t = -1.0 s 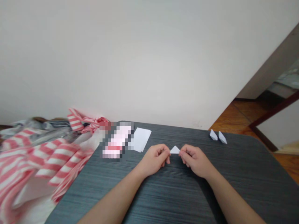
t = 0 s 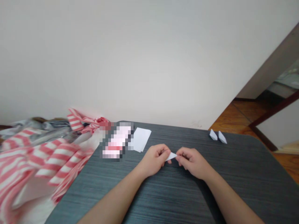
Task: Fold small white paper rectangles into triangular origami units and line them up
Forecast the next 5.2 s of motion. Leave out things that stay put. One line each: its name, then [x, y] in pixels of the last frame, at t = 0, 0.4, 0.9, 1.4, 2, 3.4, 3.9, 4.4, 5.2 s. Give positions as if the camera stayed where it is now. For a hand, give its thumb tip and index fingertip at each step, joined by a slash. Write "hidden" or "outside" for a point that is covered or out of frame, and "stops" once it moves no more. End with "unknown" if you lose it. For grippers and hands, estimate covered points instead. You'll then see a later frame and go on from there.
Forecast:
left hand: [171, 152]/[170, 160] [175, 156]/[174, 164] [174, 155]/[175, 158] [175, 157]/[175, 163] [174, 154]/[177, 160] [173, 153]/[171, 159] [174, 154]/[173, 161] stops
right hand: [177, 157]/[178, 162] [178, 153]/[179, 157] [175, 158]/[175, 155] [174, 161]/[175, 157] [176, 156]/[174, 154] [174, 158]/[174, 159] [174, 158]/[177, 166] [173, 158]/[177, 166] [176, 156]/[178, 162]

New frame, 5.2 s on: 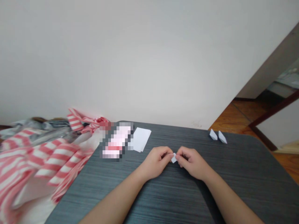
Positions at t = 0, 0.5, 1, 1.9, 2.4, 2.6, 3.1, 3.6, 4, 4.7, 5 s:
white folded origami paper: [174, 158] [174, 160] [173, 152] [173, 150] [174, 151] [174, 153] [174, 153] [174, 154] [175, 153] [175, 155] [174, 152]
left hand: [173, 154]/[173, 161] [173, 156]/[173, 163] [169, 147]/[170, 151] [173, 152]/[173, 150] [171, 149]/[171, 153] [171, 151]/[172, 155] [174, 155]/[175, 160] stops
right hand: [176, 156]/[178, 162] [176, 157]/[178, 163] [178, 153]/[179, 156] [180, 151]/[179, 154] [178, 152]/[179, 154] [176, 156]/[178, 161] [177, 156]/[178, 161] [174, 157]/[176, 163] [176, 156]/[178, 162] stops

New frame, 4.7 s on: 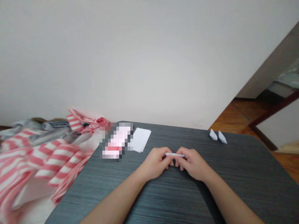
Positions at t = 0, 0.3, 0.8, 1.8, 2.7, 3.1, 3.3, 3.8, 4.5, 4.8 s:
left hand: [174, 156]/[173, 163] [174, 155]/[173, 161] [173, 152]/[172, 159] [172, 150]/[171, 158] [170, 149]/[171, 159] [169, 148]/[169, 158] [169, 148]/[170, 158] [173, 155]/[172, 162] [172, 152]/[171, 153] [171, 152]/[172, 155]
right hand: [176, 157]/[177, 164] [177, 157]/[178, 161] [177, 155]/[179, 161] [179, 152]/[180, 160] [180, 151]/[181, 160] [179, 151]/[180, 158] [179, 152]/[181, 159] [177, 158]/[177, 162] [178, 156]/[176, 159] [178, 154]/[177, 159]

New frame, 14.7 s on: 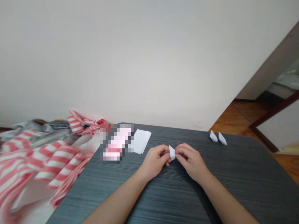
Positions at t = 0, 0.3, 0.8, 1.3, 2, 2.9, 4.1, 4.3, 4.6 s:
white folded origami paper: [172, 153] [172, 153] [172, 153] [174, 155] [171, 152] [172, 154] [173, 151] [172, 152] [177, 144]
left hand: [171, 156]/[173, 158] [171, 155]/[172, 158] [170, 156]/[172, 159] [171, 156]/[173, 161] [170, 156]/[171, 158] [170, 156]/[171, 161] [168, 149]/[170, 150] [168, 148]/[170, 154] [168, 147]/[170, 147]
right hand: [177, 154]/[175, 158] [177, 155]/[175, 158] [177, 156]/[175, 158] [178, 152]/[175, 151] [177, 154]/[176, 158] [178, 156]/[176, 159] [180, 150]/[178, 152] [179, 151]/[178, 154] [185, 146]/[184, 149]

